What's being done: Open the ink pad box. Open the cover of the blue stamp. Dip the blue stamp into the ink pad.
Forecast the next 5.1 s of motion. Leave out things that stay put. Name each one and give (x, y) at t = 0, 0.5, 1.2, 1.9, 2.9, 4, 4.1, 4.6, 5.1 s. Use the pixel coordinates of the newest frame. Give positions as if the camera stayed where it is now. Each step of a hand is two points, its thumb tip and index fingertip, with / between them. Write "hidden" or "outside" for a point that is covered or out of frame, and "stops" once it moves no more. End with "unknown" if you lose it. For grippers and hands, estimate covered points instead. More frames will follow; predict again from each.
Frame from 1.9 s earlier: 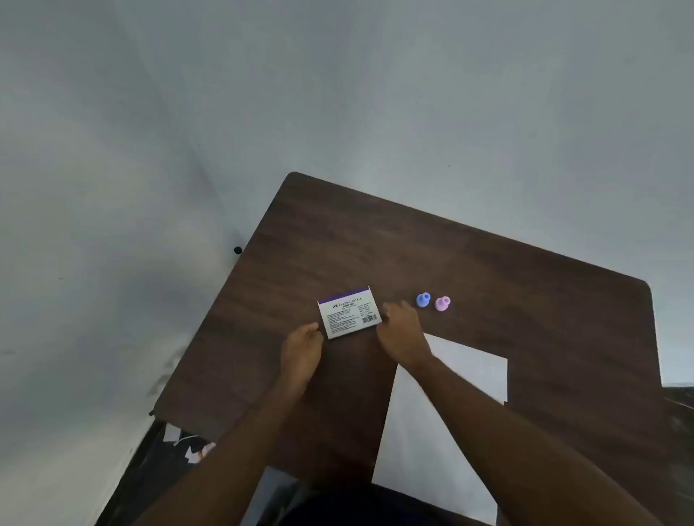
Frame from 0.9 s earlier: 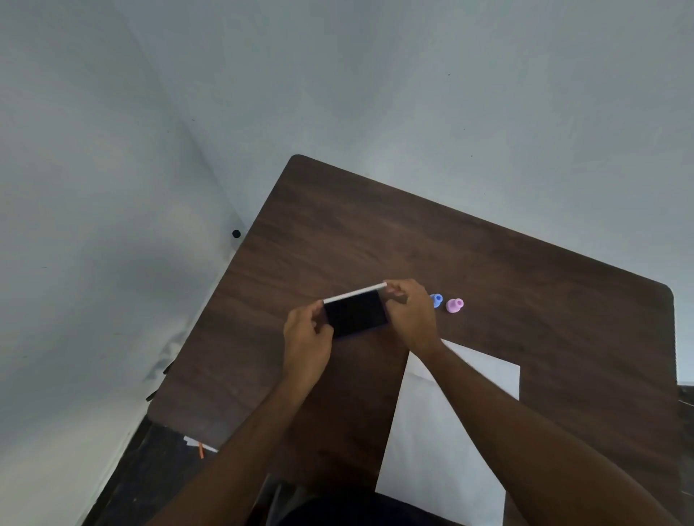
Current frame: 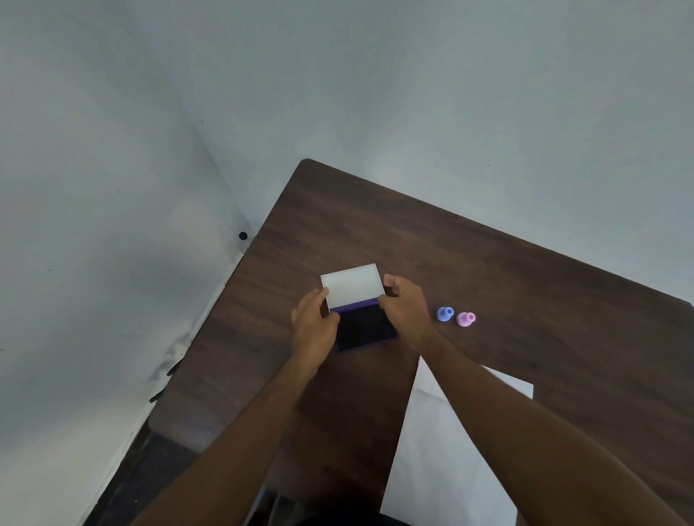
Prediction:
blue stamp: (446, 313) (445, 314) (447, 308) (443, 327) (441, 331) (366, 335) (365, 335) (368, 334) (371, 331)
blue round stamp cover: (442, 317) (441, 315) (435, 309) (434, 325) (421, 325) (308, 352) (308, 352) hidden hidden
left hand: (334, 314)/(328, 289) (403, 330)/(408, 304) (419, 323)/(422, 308) (438, 329)/(427, 317) (428, 331)/(422, 315) (305, 360)/(301, 347) (305, 360)/(301, 345) (371, 355)/(360, 320) (378, 347)/(372, 317)
right hand: (378, 298)/(381, 281) (447, 315)/(451, 310) (452, 305)/(456, 297) (453, 326)/(448, 324) (453, 329)/(442, 332) (371, 334)/(358, 336) (371, 335)/(356, 338) (372, 332)/(350, 326) (377, 330)/(350, 320)

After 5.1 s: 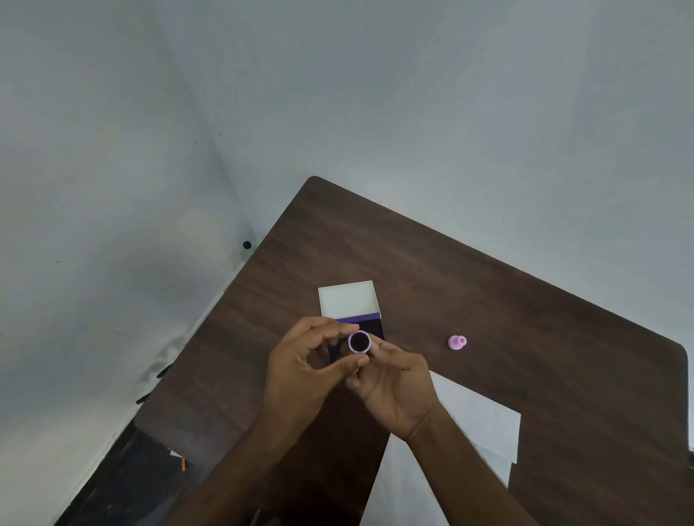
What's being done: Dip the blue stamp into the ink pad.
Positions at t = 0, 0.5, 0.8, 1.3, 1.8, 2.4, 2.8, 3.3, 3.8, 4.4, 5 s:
blue stamp: (360, 343) (361, 341) (361, 343) (364, 345) (361, 342) (354, 339) (350, 337) (339, 334) (337, 336) (337, 336) (346, 335)
left hand: (365, 358)/(361, 328) (371, 363)/(367, 323) (371, 358)/(359, 317) (373, 358)/(360, 305) (370, 357)/(350, 311) (365, 358)/(351, 324) (337, 360)/(315, 317) (338, 360)/(321, 314) (338, 359)/(323, 315) (338, 359)/(323, 316) (343, 364)/(327, 313)
right hand: (366, 342)/(341, 331) (365, 338)/(347, 328) (369, 340)/(347, 328) (366, 338)/(345, 332) (360, 344)/(340, 331) (359, 338)/(346, 333) (346, 336)/(355, 339) (334, 340)/(346, 327) (330, 346)/(343, 328) (328, 348)/(345, 330) (344, 338)/(353, 334)

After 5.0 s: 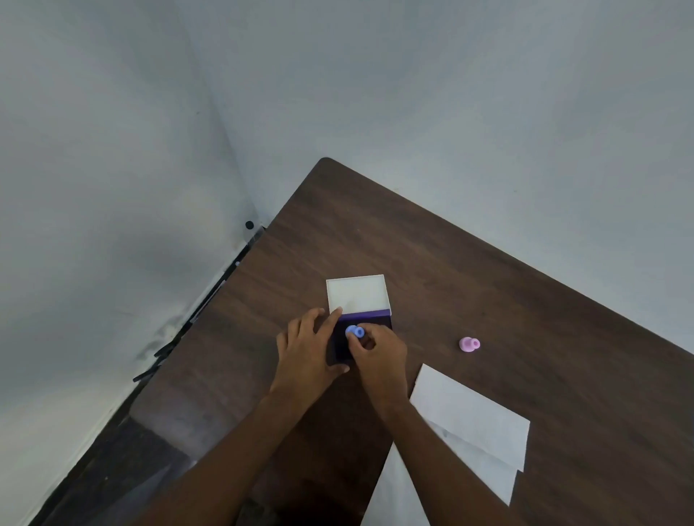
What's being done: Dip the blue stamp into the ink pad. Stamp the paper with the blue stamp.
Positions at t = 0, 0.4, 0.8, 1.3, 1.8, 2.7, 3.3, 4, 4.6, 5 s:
blue stamp: (355, 332) (429, 373) (438, 376) (432, 377) (430, 375) (429, 373) (464, 385) (463, 389) (417, 366) (371, 354)
left hand: (350, 362)/(335, 307) (401, 407)/(410, 378) (404, 433)/(412, 402) (395, 431)/(405, 401) (393, 433)/(404, 402) (396, 440)/(405, 405) (416, 414)/(426, 380) (425, 404)/(428, 379) (357, 372)/(358, 358) (310, 364)/(297, 344)
right hand: (352, 336)/(362, 331) (420, 373)/(430, 381) (430, 375)/(440, 381) (427, 375)/(435, 379) (425, 370)/(431, 377) (424, 370)/(431, 377) (462, 383)/(460, 390) (467, 389)/(460, 393) (425, 365)/(418, 363) (374, 349)/(368, 350)

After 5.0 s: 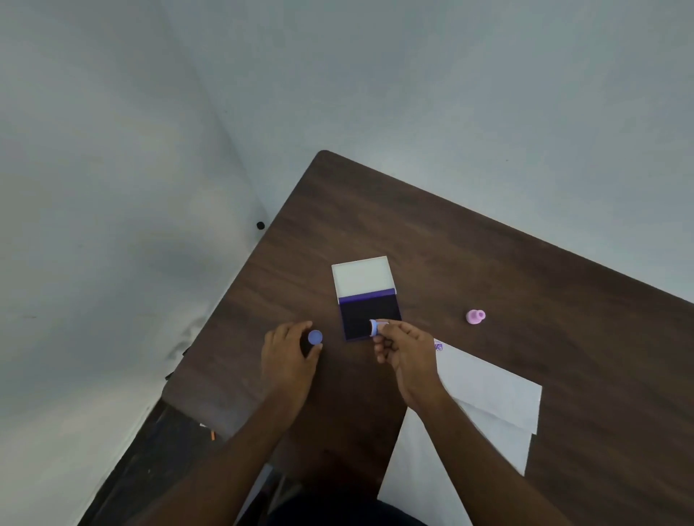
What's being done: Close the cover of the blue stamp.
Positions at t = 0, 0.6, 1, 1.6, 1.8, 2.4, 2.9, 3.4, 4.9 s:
blue stamp: (376, 328) (365, 327) (364, 324) (358, 328) (357, 328) (352, 330) (354, 325) (364, 312) (448, 304)
blue round stamp cover: (314, 337) (314, 337) (330, 333) (346, 331) (348, 329) (346, 330) (349, 325) (354, 312) (445, 307)
left hand: (321, 343)/(308, 325) (320, 340)/(311, 328) (335, 337)/(328, 323) (349, 343)/(340, 312) (350, 342)/(345, 321) (347, 339)/(346, 322) (349, 337)/(345, 317) (355, 321)/(349, 300) (431, 307)/(428, 300)
right hand: (379, 324)/(374, 325) (369, 323)/(365, 323) (368, 322)/(363, 321) (365, 326)/(359, 323) (362, 326)/(357, 324) (358, 328)/(352, 327) (358, 323)/(352, 321) (363, 315)/(359, 311) (459, 308)/(466, 296)

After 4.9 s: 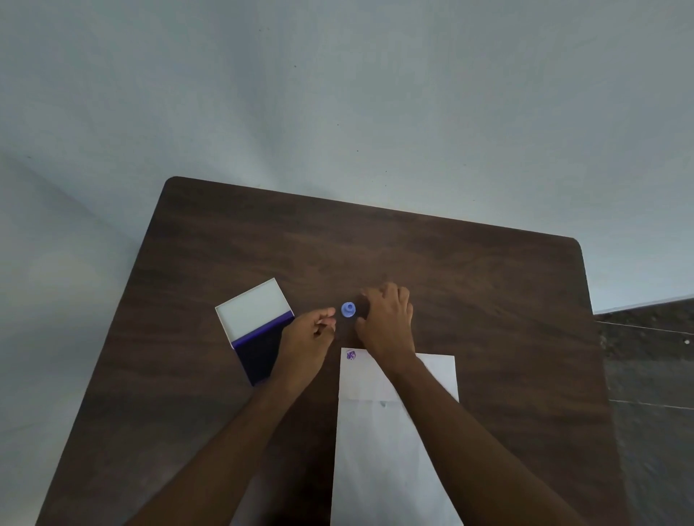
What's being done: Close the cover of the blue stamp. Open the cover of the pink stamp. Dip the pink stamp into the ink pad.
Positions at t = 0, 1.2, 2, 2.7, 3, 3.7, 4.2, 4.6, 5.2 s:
pink stamp: hidden (336, 330) (321, 337) (288, 349) (248, 367) (233, 372) (225, 376) (223, 379) (262, 355)
pink round stamp cover: hidden (331, 329) (316, 334) (248, 363) (220, 384) (215, 391) stops
left hand: (328, 321)/(327, 312) (327, 336)/(323, 320) (316, 336)/(306, 325) (253, 375)/(244, 353) (227, 395)/(216, 377) (221, 405)/(207, 377) (250, 386)/(227, 360) (249, 383)/(204, 350) (256, 377)/(235, 348)
right hand: (359, 310)/(363, 295) (333, 323)/(341, 317) (324, 330)/(322, 330) (298, 343)/(292, 340) (262, 359)/(253, 359) (247, 367)/(236, 364) (246, 365)/(224, 363) (246, 362)/(224, 366) (263, 347)/(269, 348)

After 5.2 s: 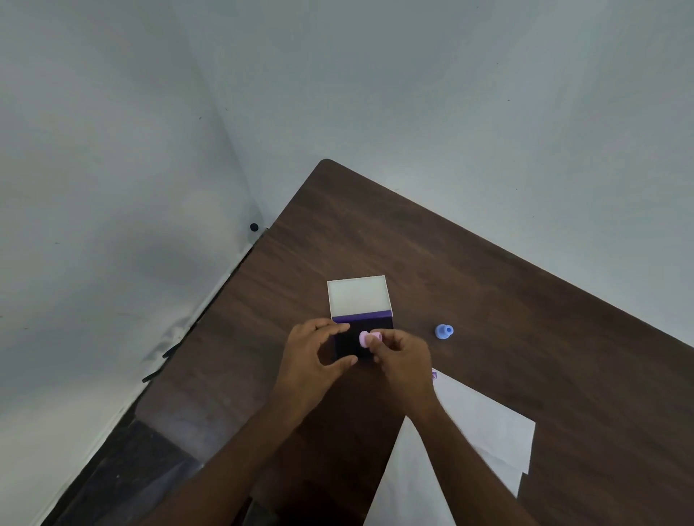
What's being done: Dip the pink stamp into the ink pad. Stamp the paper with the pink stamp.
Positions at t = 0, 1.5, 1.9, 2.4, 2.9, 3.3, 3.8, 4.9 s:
pink stamp: (370, 339) (358, 338) (358, 338) (383, 336) (457, 385) (453, 386) (450, 386) (448, 383)
left hand: (355, 356)/(344, 324) (351, 359)/(337, 312) (352, 359)/(336, 313) (353, 362)/(339, 313) (427, 414)/(433, 382) (423, 424)/(434, 386) (410, 450)/(417, 410) (424, 424)/(430, 388)
right hand: (368, 333)/(369, 336) (352, 339)/(367, 331) (353, 340)/(366, 332) (383, 336)/(387, 337) (452, 380)/(455, 388) (446, 381)/(453, 391) (443, 381)/(450, 390) (440, 376)/(450, 385)

